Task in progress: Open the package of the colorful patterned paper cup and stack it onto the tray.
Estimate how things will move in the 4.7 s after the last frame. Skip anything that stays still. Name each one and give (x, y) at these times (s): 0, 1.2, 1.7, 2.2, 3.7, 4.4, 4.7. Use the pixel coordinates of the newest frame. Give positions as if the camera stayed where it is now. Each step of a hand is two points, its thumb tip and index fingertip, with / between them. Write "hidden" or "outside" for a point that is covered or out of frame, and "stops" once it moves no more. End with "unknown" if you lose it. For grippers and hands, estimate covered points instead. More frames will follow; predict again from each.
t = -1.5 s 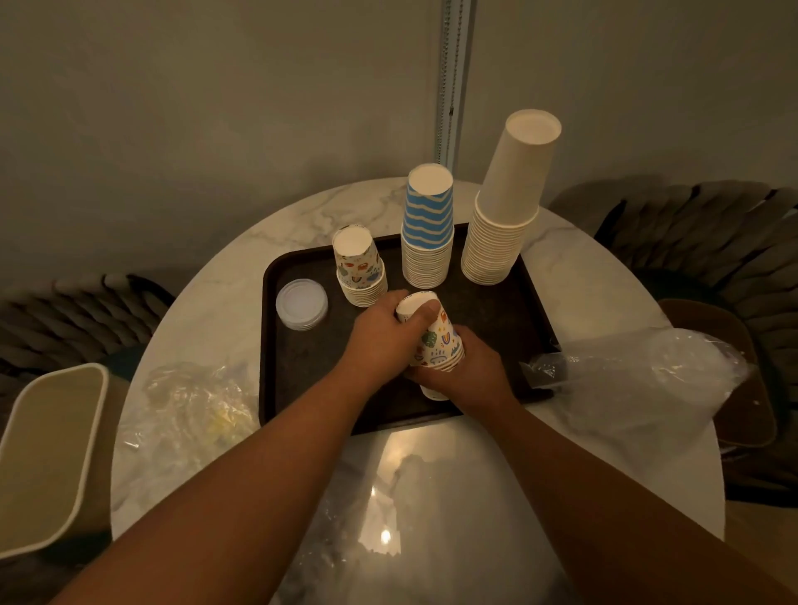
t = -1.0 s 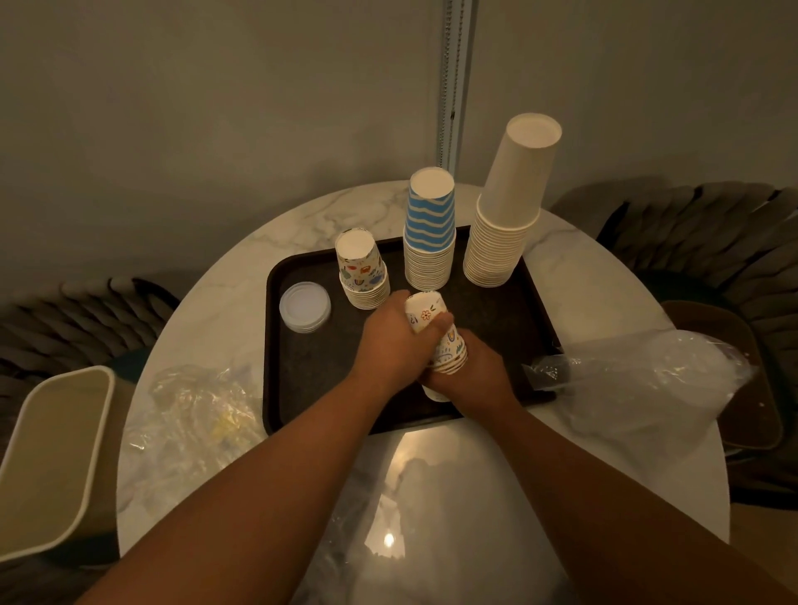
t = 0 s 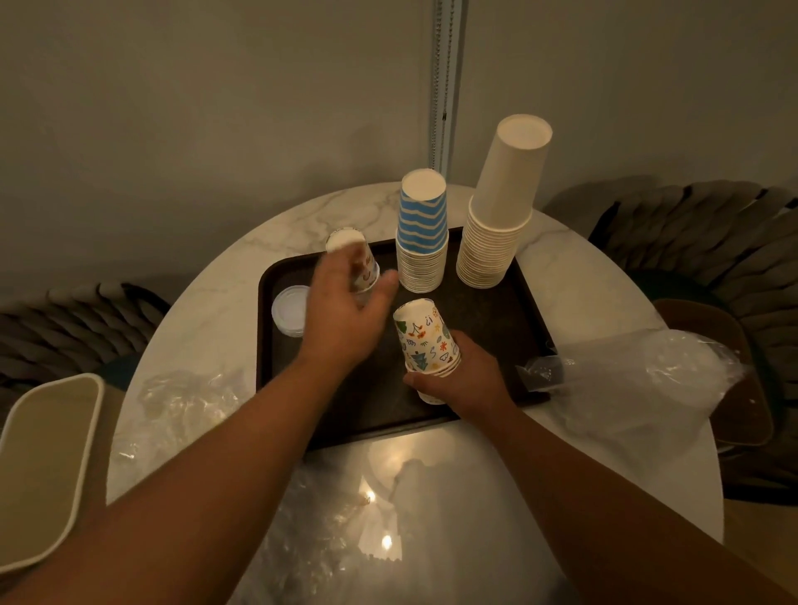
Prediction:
stack of colorful patterned paper cups: (429, 344) (427, 347) (410, 334) (420, 325) (429, 326) (440, 330) (411, 327)
colorful patterned paper cup: hidden hidden (396, 317) (349, 237) (351, 274) hidden hidden
colorful patterned paper cup: hidden hidden hidden hidden (342, 220) (339, 255) (339, 255)
left hand: (391, 271)/(359, 237) (366, 259)/(334, 218) (404, 310)/(388, 294) (363, 219)/(333, 218) (357, 192)/(315, 177) (371, 223)/(331, 187) (384, 283)/(387, 286)
right hand: (405, 378)/(433, 336) (405, 378)/(433, 341) (390, 374)/(407, 326) (401, 363)/(425, 317) (412, 360)/(445, 310) (424, 362)/(457, 313) (406, 356)/(431, 295)

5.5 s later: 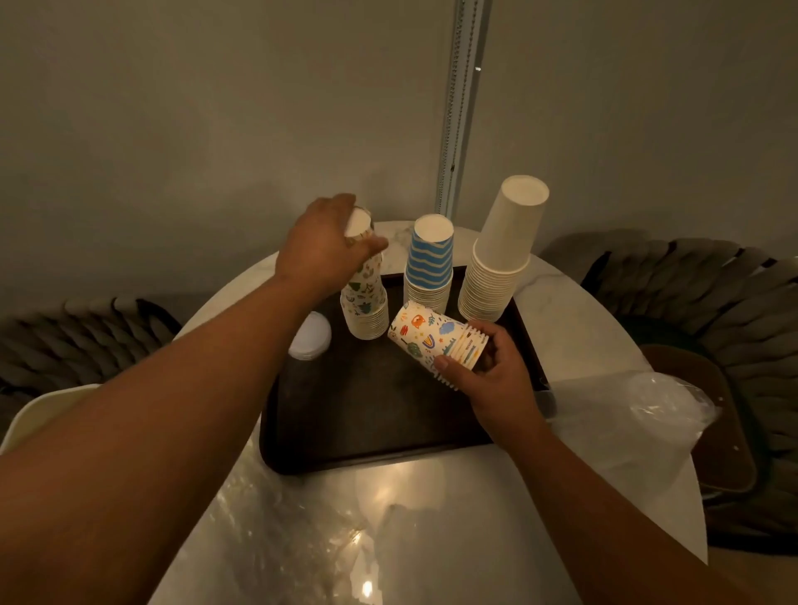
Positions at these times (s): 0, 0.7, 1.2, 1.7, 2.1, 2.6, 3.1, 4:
colorful patterned paper cup: (362, 247) (362, 273) hidden hidden hidden hidden hidden hidden
colorful patterned paper cup: hidden (434, 325) (395, 299) (367, 263) (364, 277) (364, 277) (364, 277) hidden
colorful patterned paper cup: hidden hidden hidden hidden hidden (421, 325) (364, 216) (361, 272)
left hand: (383, 235)/(349, 192) (415, 295)/(402, 280) (386, 260)/(373, 259) (377, 255)/(356, 218) (389, 260)/(365, 223) (409, 295)/(410, 304) (369, 196)/(338, 158) (419, 301)/(414, 289)
right hand: (436, 363)/(465, 326) (440, 358)/(460, 318) (430, 362)/(458, 319) (441, 366)/(471, 326) (448, 366)/(471, 324) (431, 355)/(455, 312) (442, 352)/(469, 310) (439, 356)/(458, 307)

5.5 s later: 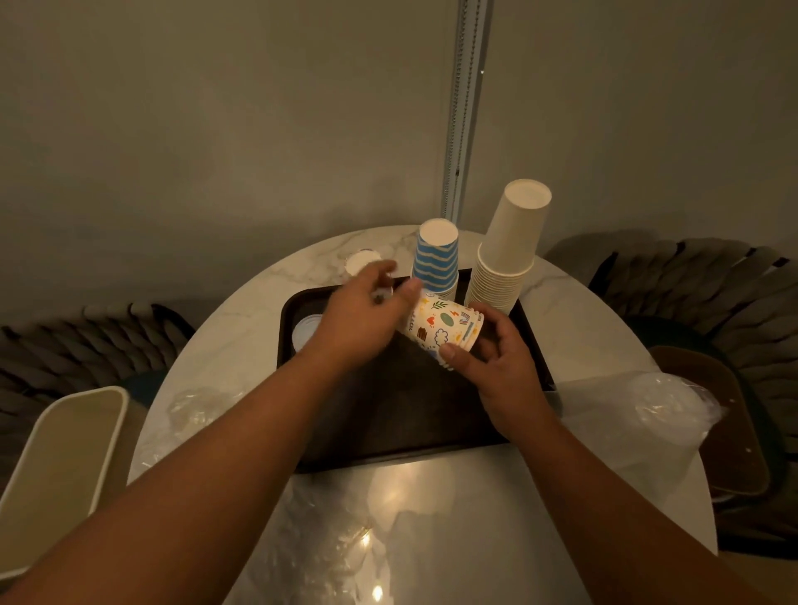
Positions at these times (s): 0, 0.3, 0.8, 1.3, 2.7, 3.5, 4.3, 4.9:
stack of colorful patterned paper cups: (444, 327) (438, 333) (422, 345) (435, 342) (413, 331) hidden hidden hidden
colorful patterned paper cup: hidden (428, 328) (413, 343) (391, 325) (363, 272) hidden hidden hidden
colorful patterned paper cup: hidden hidden hidden hidden (392, 322) (373, 269) (367, 276) (367, 276)
colorful patterned paper cup: hidden hidden hidden hidden hidden (455, 328) (502, 344) (504, 344)
left hand: (411, 278)/(398, 258) (423, 305)/(422, 302) (396, 289)/(405, 327) (370, 272)/(374, 311) (401, 304)/(387, 295) (393, 269)/(360, 224) (398, 289)/(387, 266) (507, 334)/(488, 325)
right hand: (444, 356)/(466, 307) (432, 360)/(459, 317) (414, 375)/(442, 320) (417, 372)/(443, 320) (438, 338)/(429, 333) (491, 340)/(482, 336) (447, 364)/(438, 367) (527, 358)/(532, 357)

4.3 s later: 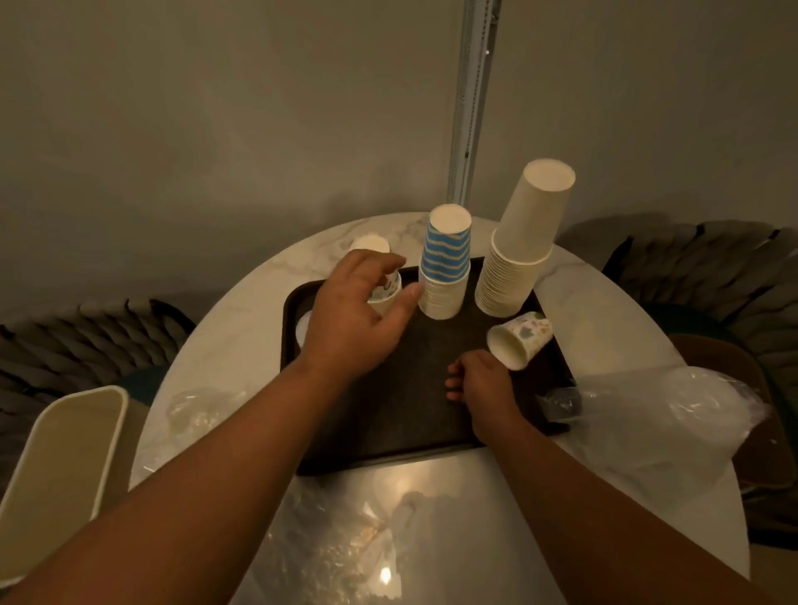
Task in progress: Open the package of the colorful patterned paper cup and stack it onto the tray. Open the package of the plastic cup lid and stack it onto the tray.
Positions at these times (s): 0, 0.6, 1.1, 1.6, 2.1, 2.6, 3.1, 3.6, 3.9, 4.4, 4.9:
colorful patterned paper cup: (520, 339) (521, 339) (488, 325) (364, 237) (375, 265) stops
stack of translucent plastic lids: (683, 420) (683, 420) (683, 420) (683, 420) (683, 420) (683, 420) (701, 425) (593, 456) (508, 522) (498, 524) (501, 497)
clear plastic lid sleeve: (658, 424) (658, 424) (658, 424) (658, 424) (658, 424) (658, 424) (691, 431) (584, 460) (513, 517) (501, 520) (502, 489)
left hand: (412, 284)/(399, 260) (526, 329)/(504, 319) (505, 341)/(476, 302) (384, 261)/(349, 208) (394, 288)/(345, 229) (494, 381)/(463, 315) (744, 478)/(751, 376) (650, 520)/(645, 433) (536, 588)/(522, 504) outside/(465, 477) (569, 583)/(499, 484)
right hand: (461, 361)/(452, 364) (546, 353)/(551, 353) (514, 334)/(510, 320) (399, 378)/(421, 344) (396, 406)/(419, 356) (467, 501)/(477, 481) (739, 538)/(733, 554) (616, 483)/(599, 479) (548, 519)/(537, 526) (537, 528)/(523, 526) (541, 498)/(509, 497)

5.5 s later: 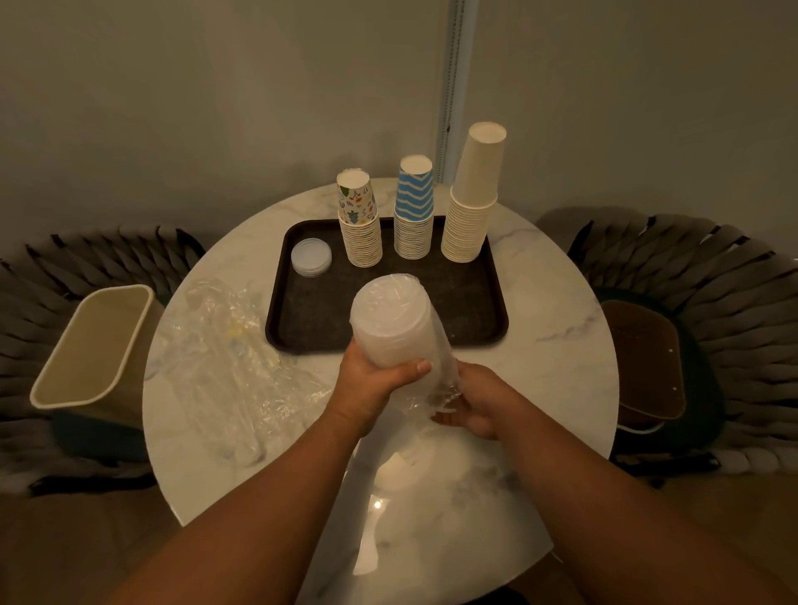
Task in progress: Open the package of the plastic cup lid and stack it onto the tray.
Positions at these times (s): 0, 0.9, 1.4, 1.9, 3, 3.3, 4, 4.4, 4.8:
stack of translucent plastic lids: (401, 334) (432, 385) (427, 385) (429, 386) (424, 391) stops
clear plastic lid sleeve: (411, 349) (433, 385) (428, 391) (432, 396) (417, 337) (401, 305) (295, 253) (196, 278) (148, 392)
left hand: (431, 367)/(397, 324) (448, 425)/(421, 367) (448, 421)/(419, 349) (443, 406)/(410, 339) (397, 325)/(394, 285) (375, 281)/(380, 255) (232, 182)/(229, 153) (135, 162)/(137, 164) (41, 296)/(91, 312)
right hand: (433, 360)/(422, 368) (456, 362)/(452, 363) (452, 355)/(446, 355) (450, 355)/(444, 365) (464, 315)/(452, 332) (454, 301)/(441, 317) (274, 287)/(270, 225) (202, 312)/(202, 326) (160, 410)/(182, 430)

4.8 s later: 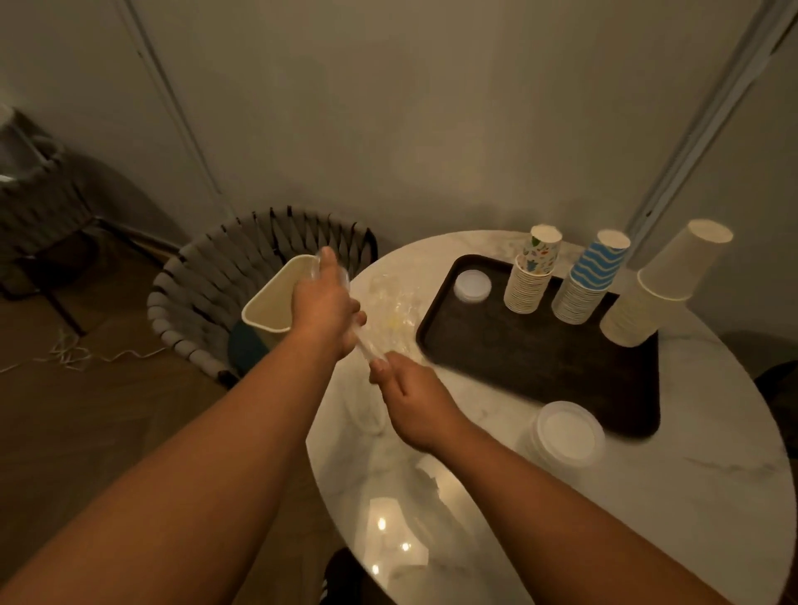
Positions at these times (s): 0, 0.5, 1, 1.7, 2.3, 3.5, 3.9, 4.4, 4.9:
stack of translucent plastic lids: (560, 443) (560, 443) (560, 443) (560, 443) (552, 445) (568, 359) (615, 318) (581, 299) (539, 292)
clear plastic lid sleeve: (360, 339) (384, 320) (382, 364) (402, 378) stops
left hand: (331, 249)/(346, 270) (370, 302)/(375, 292) (386, 355)/(397, 330) (400, 358)/(409, 325) (577, 418)/(554, 395) (589, 328)/(567, 341) (693, 257)/(635, 276) (604, 300)/(631, 226) (555, 287)/(578, 224)
right hand: (370, 355)/(367, 377) (385, 332)/(392, 346) (374, 377)/(397, 355) (395, 387)/(418, 356) (543, 539)/(545, 530) (531, 389)/(579, 355) (572, 341)/(622, 303) (545, 322)/(586, 290) (503, 316)/(541, 287)

